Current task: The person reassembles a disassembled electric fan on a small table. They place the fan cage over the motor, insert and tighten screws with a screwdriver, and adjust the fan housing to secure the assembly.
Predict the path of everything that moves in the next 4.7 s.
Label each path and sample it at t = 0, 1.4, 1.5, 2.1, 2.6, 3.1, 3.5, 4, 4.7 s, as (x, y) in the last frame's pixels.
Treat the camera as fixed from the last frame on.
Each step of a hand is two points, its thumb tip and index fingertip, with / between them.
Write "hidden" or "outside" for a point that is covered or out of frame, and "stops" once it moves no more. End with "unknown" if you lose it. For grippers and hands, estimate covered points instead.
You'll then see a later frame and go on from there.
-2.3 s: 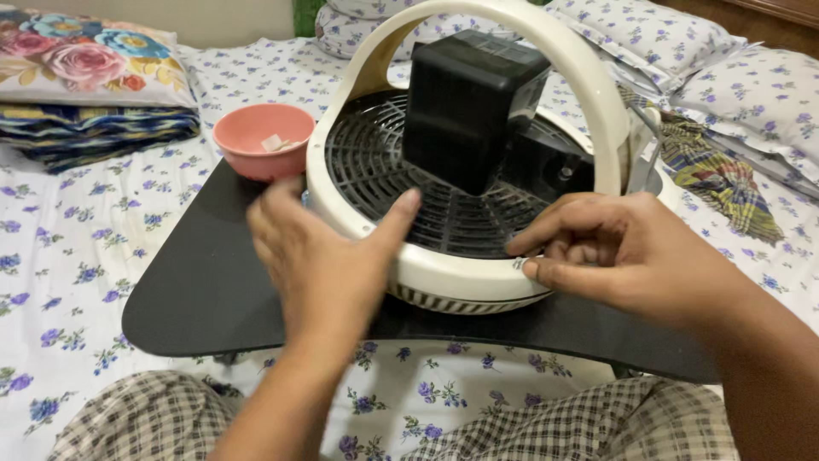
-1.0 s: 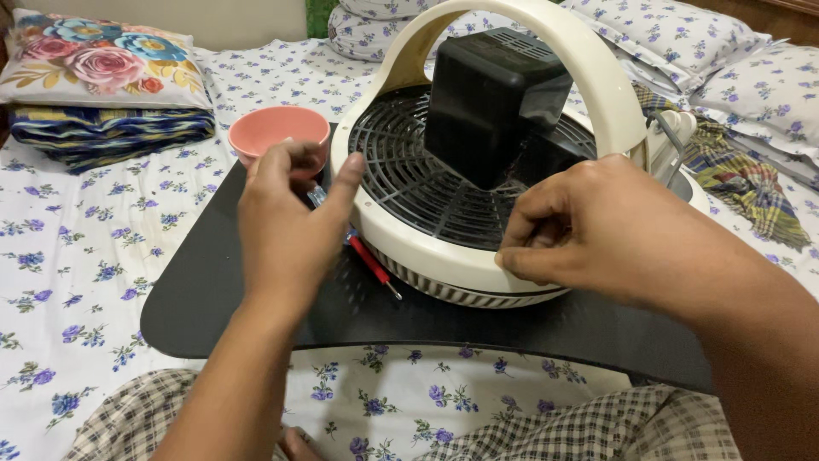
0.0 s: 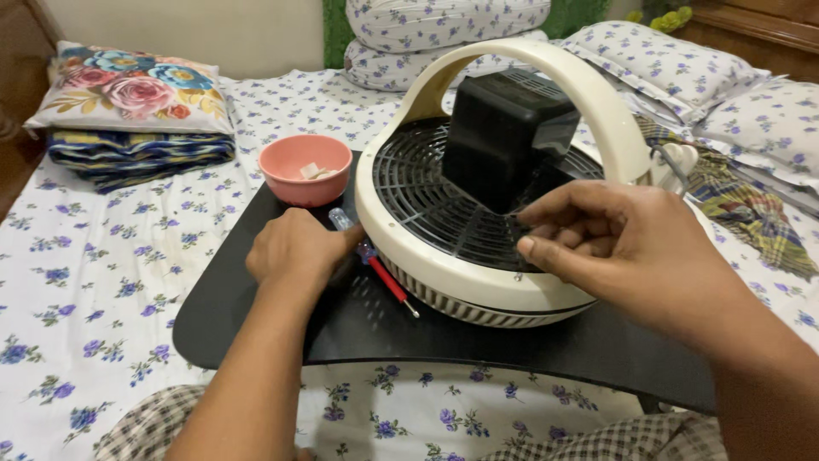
red screwdriver with clear handle: (369, 255) (591, 132) (591, 133) (586, 132) (552, 144) (562, 137) (559, 140) (559, 143) (541, 145)
left hand: (368, 228)/(314, 245) (501, 285)/(486, 259) (502, 287)/(487, 258) (495, 276)/(487, 254) (619, 33)/(597, 37) (587, 20)/(596, 59) (574, 94)/(586, 61) (582, 119)/(566, 99) (561, 112)/(552, 99)
right hand: (531, 252)/(532, 227) (594, 119)/(583, 65) (593, 124)/(581, 73) (580, 139)/(566, 84) (517, 161)/(546, 99) (612, 30)/outside (575, 25)/outside (567, 42)/(598, 17) (545, 51)/(552, 5)

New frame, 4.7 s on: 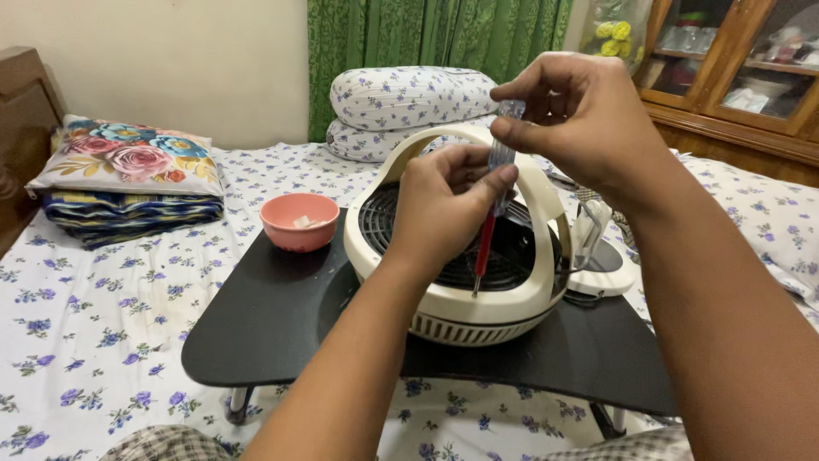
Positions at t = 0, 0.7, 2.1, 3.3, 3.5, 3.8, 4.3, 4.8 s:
red screwdriver with clear handle: (496, 195) (491, 196) (494, 190) (518, 173) (517, 175) (525, 180) (543, 188) (508, 183)
small metal screw: (475, 295) (473, 306) (465, 297) (489, 264) (482, 267) (481, 270) (481, 272) (472, 267)
left hand: (509, 172)/(503, 163) (502, 185)/(490, 179) (497, 188)/(514, 178) (440, 236)/(438, 229) (436, 237)/(437, 230) (434, 237)/(437, 229) (426, 250)/(440, 231) (423, 252)/(439, 236)
right hand: (494, 131)/(497, 102) (491, 124)/(504, 96) (494, 132)/(488, 73) (548, 97)/(522, 71) (531, 129)/(525, 78) (527, 136)/(549, 85) (572, 127)/(568, 106) (552, 98)/(519, 95)

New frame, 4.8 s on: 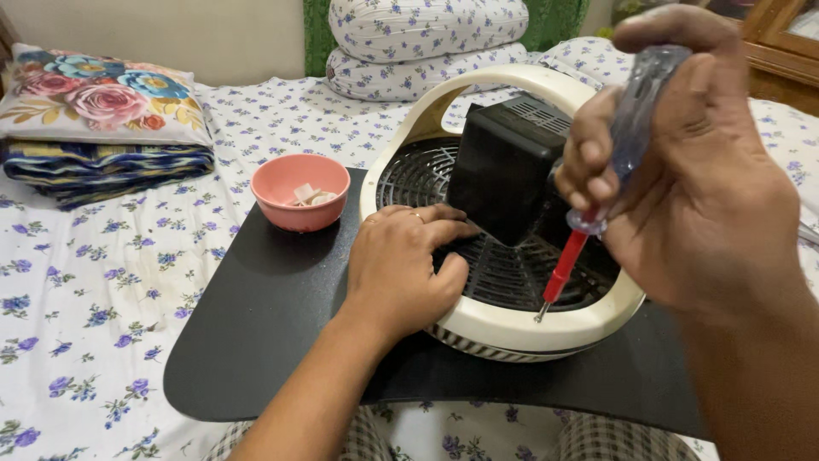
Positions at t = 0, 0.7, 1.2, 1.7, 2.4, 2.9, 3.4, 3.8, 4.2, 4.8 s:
cream and black electric fan: (504, 228) (504, 228) (504, 228) (504, 232) (505, 228) (487, 143) (507, 152) (490, 148) (505, 158) (514, 156)
red screwdriver with clear handle: (599, 199) (588, 215) (578, 199) (631, 214) (698, 193) (666, 250) (798, 284) (575, 325) (519, 349) (533, 367)
small metal screw: (537, 319) (539, 322) (542, 318) (537, 320) (444, 274) stops
left hand: (453, 261)/(471, 237) (455, 264)/(473, 240) (505, 144)/(509, 142) (428, 228)/(370, 255) (437, 239)/(419, 253) (407, 146)/(377, 124) (423, 156)/(394, 104) (407, 162)/(379, 108) (421, 172)/(374, 103) (422, 185)/(367, 108)
right hand: (704, 68)/(632, 58) (644, 125)/(607, 76) (680, 32)/(570, 52) (745, 97)/(685, 80) (591, 138)/(616, 188) (613, 191)/(598, 183) outside (608, 335)/(672, 336) (529, 376)/(542, 353) (552, 389)/(554, 374)

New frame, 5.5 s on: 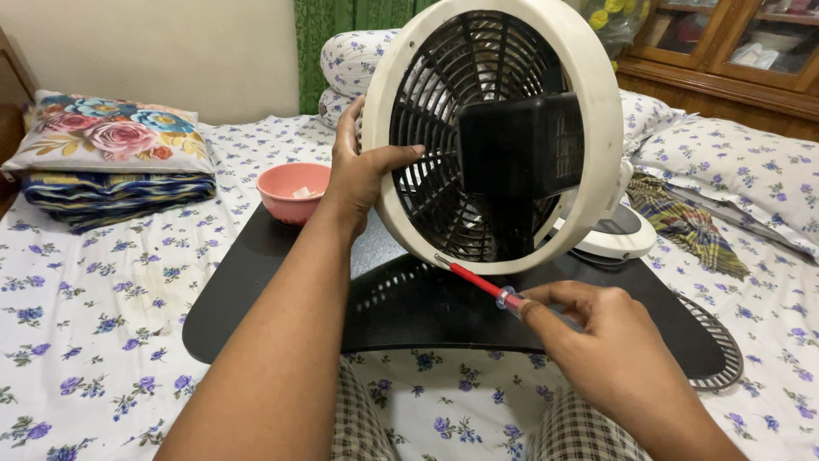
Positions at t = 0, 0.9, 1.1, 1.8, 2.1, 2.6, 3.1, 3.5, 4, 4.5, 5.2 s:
cream and black electric fan: (489, 138) (497, 138) (497, 139) (505, 144) (519, 147) (525, 146) (496, 145) (496, 147) (490, 143) (495, 141) (485, 139)
red screwdriver with clear handle: (512, 301) (511, 303) (503, 284) (517, 305) (504, 304) (536, 288) (522, 284) (518, 300) (520, 289) (517, 288) (516, 296)
left hand: (415, 153)/(367, 97) (418, 152)/(393, 108) (415, 113)/(415, 116) (403, 64)/(419, 86) (409, 48)/(435, 62) (442, 24)/(472, 54) (377, 43)/(414, 70) (375, 47)/(409, 70) (363, 51)/(399, 71) (374, 42)/(411, 70) (356, 54)/(395, 78)
right hand: (521, 308)/(524, 304) (514, 328)/(530, 300) (519, 305)/(524, 291) (527, 309)/(526, 313) (507, 318)/(518, 309) (538, 295)/(542, 287) (534, 288)/(537, 294) (523, 320)/(544, 305) (546, 300)/(556, 308) (534, 322)/(533, 287) (528, 320)/(540, 295)

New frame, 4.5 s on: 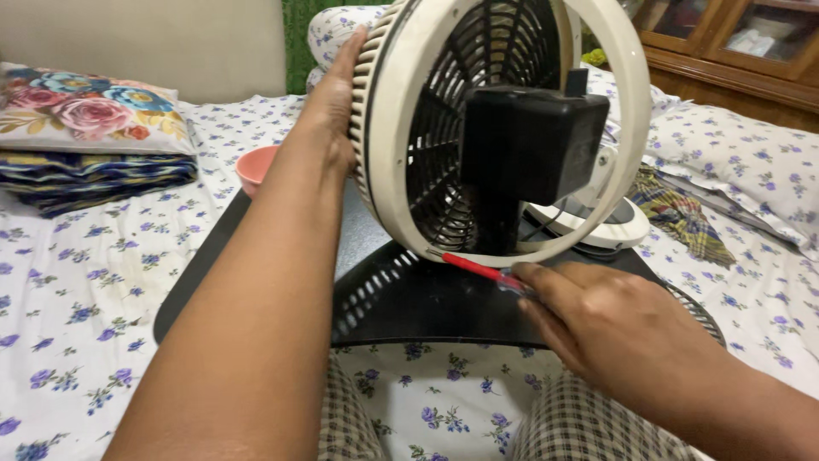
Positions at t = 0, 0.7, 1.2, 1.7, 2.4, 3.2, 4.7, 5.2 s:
cream and black electric fan: (489, 128) (479, 126) (475, 124) (479, 130) (476, 127) (463, 125) (472, 190) (472, 190)
red screwdriver with clear handle: (509, 282) (508, 289) (520, 300) (511, 272) (505, 279) (549, 258) hidden (599, 119)
small metal screw: (427, 251) (427, 249) (425, 252) (421, 254) (423, 251) (455, 243) (513, 250) (513, 250)
left hand: (363, 19)/(402, 50) (344, 31)/(386, 58) (335, 35)/(370, 53) (340, 35)/(383, 56) (342, 41)/(376, 58) (321, 60)/(365, 73) (333, 173)/(333, 193) (407, 181)/(405, 187)
right hand: (527, 316)/(526, 281) (520, 314)/(533, 288) (527, 301)/(524, 315) (529, 293)/(538, 279) (514, 304)/(524, 283) (573, 277)/(577, 261) unknown

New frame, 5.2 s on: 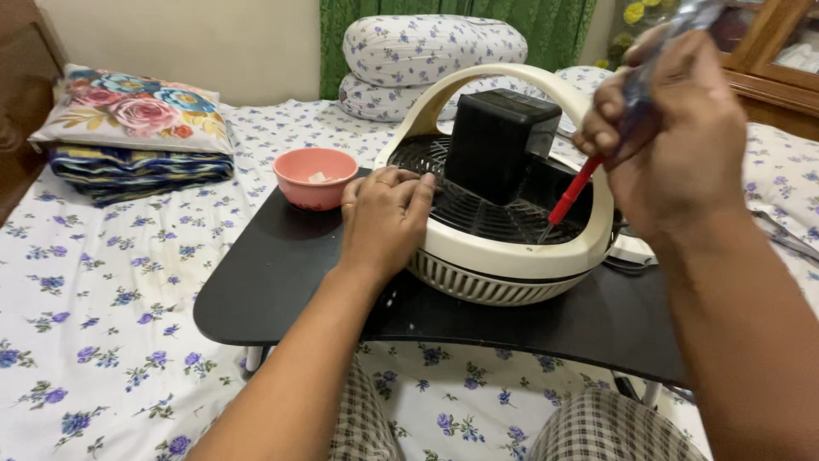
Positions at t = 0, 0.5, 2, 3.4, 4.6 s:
red screwdriver with clear handle: (621, 128) (586, 139) (539, 153) (747, 140) (667, 155)
left hand: (430, 184)/(429, 190) (468, 215)/(460, 214) (567, 47)/(570, 55) (388, 153)/(374, 179) (329, 172)/(317, 185)
right hand: (686, 37)/(641, 68) (647, 52)/(596, 78) (551, 140)/(533, 122) (667, 147)/(676, 137) (624, 171)/(631, 142)

